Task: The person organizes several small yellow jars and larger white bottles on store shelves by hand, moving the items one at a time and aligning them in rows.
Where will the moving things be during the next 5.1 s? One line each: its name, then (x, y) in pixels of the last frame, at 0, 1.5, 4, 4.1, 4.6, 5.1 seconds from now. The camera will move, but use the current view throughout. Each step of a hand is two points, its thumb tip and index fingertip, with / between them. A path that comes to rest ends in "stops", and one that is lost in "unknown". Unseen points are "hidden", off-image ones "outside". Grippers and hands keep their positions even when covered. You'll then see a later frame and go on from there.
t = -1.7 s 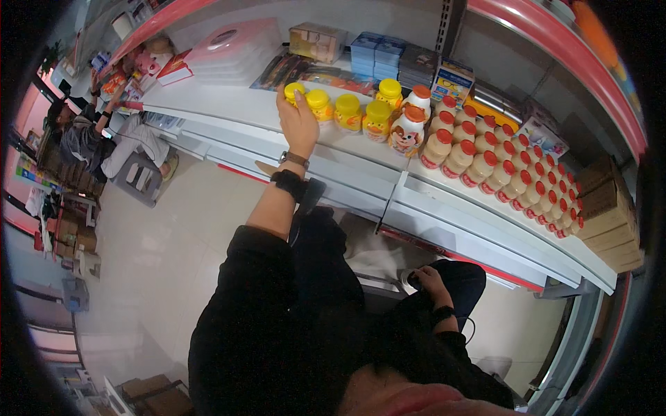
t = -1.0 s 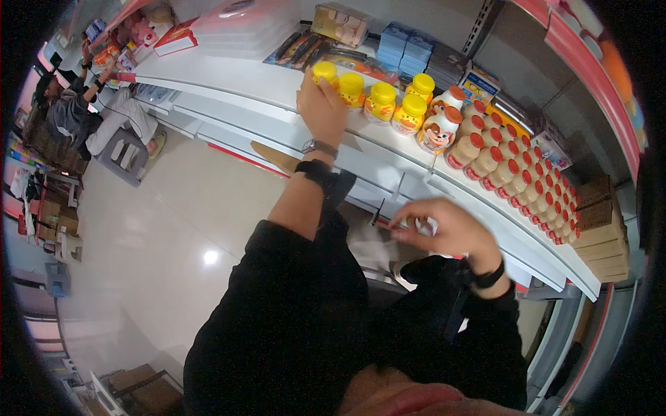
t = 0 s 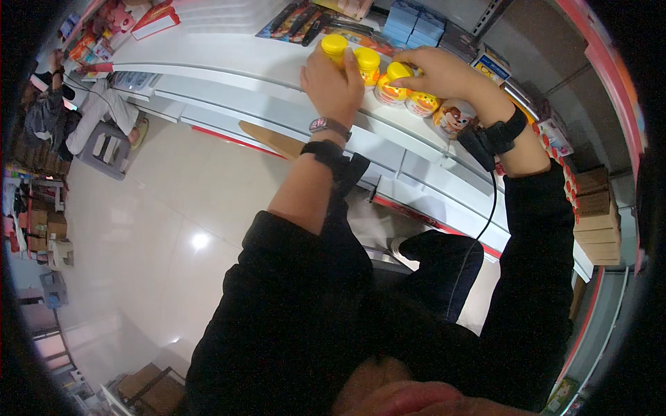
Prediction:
blue-lidded jar: hidden hidden (378, 11) (380, 13) (372, 35) (380, 44)
blue-lidded jar: hidden hidden (414, 39) (411, 38) (402, 55) (405, 61)
left hand: (351, 49)/(325, 40) (370, 52)/(321, 29) (334, 53)/(313, 36) (334, 53)/(314, 36) unknown

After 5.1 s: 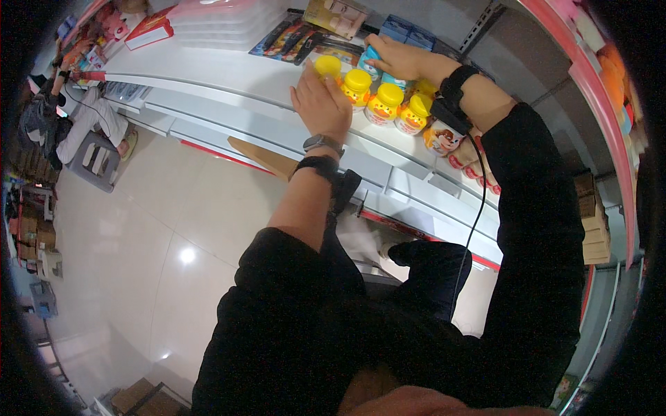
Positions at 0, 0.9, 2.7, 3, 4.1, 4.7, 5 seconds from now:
left hand: (329, 74)/(310, 58) (333, 70)/(313, 54) (348, 71)/(317, 55) (319, 80)/(299, 67) (337, 73)/(309, 60) (354, 76)/(305, 57) (359, 78)/(304, 52)

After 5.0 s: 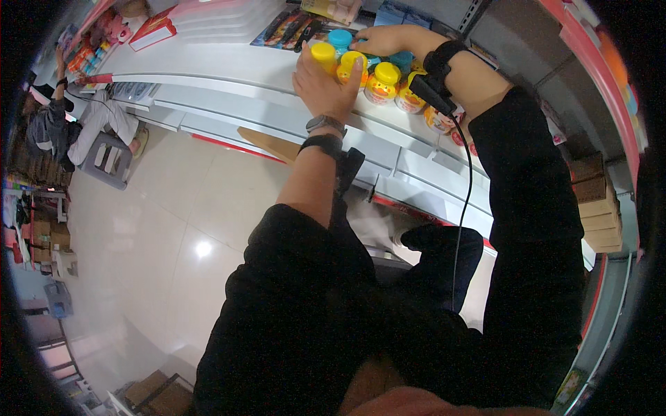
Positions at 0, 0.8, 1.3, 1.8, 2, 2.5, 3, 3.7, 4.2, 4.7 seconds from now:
yellow duck jar: (417, 62) (417, 62) (417, 62) (417, 62) (417, 62) (405, 51) (402, 51) (402, 53) (404, 55) (421, 66)
left hand: (359, 61)/(304, 40) (347, 57)/(296, 39) (344, 64)/(292, 40) (361, 75)/(340, 33) (404, 46)/(401, 19) (414, 58)/(409, 39) (406, 54)/(408, 37) (411, 60)/(408, 41) (416, 61)/(413, 46) (418, 66)/(417, 46)
right hand: (345, 50)/(355, 38) (453, 125)/(453, 90) (467, 218)/(453, 226) (459, 230)/(454, 244) (460, 229)/(457, 247) (453, 226)/(453, 244) (449, 224)/(449, 240) unknown

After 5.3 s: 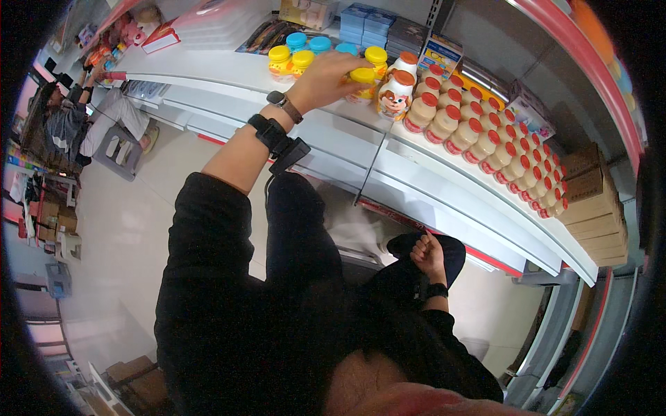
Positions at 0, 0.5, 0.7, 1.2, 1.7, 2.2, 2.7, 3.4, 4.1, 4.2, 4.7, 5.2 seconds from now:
left hand: (364, 83)/(369, 64) (368, 67)/(368, 49) (376, 54)/(373, 37) (377, 61)/(376, 47) (378, 63)/(370, 46) (337, 64)/(345, 36) (327, 83)/(346, 44) (331, 80)/(347, 42) (348, 80)/(359, 45) (353, 81)/(363, 45) stops
right hand: (428, 228)/(427, 240) (427, 227)/(425, 238) (425, 226)/(422, 237) (423, 226)/(420, 236) (424, 225)/(420, 236) (425, 227)/(421, 235) (427, 228)/(422, 235) (428, 231)/(425, 240) (394, 80)/(401, 81) (388, 59)/(400, 52) (382, 63)/(398, 55) (383, 67)/(389, 58)

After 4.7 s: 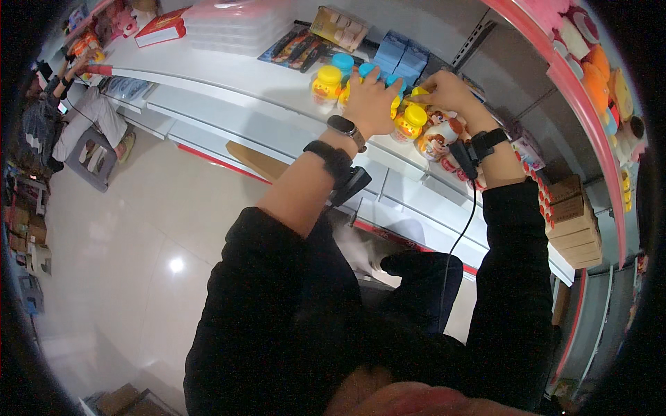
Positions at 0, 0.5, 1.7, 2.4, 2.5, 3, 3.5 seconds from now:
left hand: (384, 111)/(399, 77) (385, 111)/(400, 78) (376, 108)/(394, 77) (399, 66)/(390, 59) (403, 73)/(389, 69) (390, 77)/(376, 74) (333, 35)/(327, 42)
right hand: (413, 97)/(425, 90) (417, 102)/(418, 93) (405, 120)/(404, 98) (433, 254)/(426, 270) (428, 260)/(421, 273) (418, 256)/(412, 265) (415, 258)/(410, 265)

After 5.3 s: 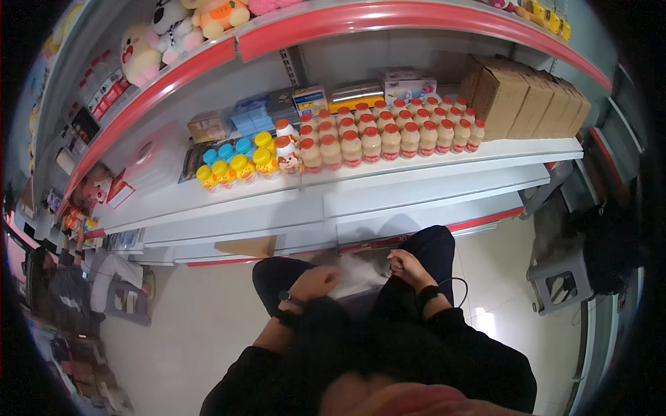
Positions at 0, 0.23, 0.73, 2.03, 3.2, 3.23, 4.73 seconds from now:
beige drink bottle with red cap: (310, 155) (310, 155) (310, 155) (310, 155) (317, 167) (319, 167) (255, 6)
left hand: (339, 275)/(336, 270) (328, 279)/(328, 275) (326, 269)/(327, 263) (348, 255)/(350, 244) (364, 235)/(363, 233) (364, 236)/(363, 234) (359, 234)/(354, 233)
right hand: (391, 252)/(387, 257) (388, 249)/(385, 255) (401, 245)/(397, 253) (374, 255)/(384, 267) (318, 174)/(311, 159) (318, 176)/(311, 161) (251, 0)/outside

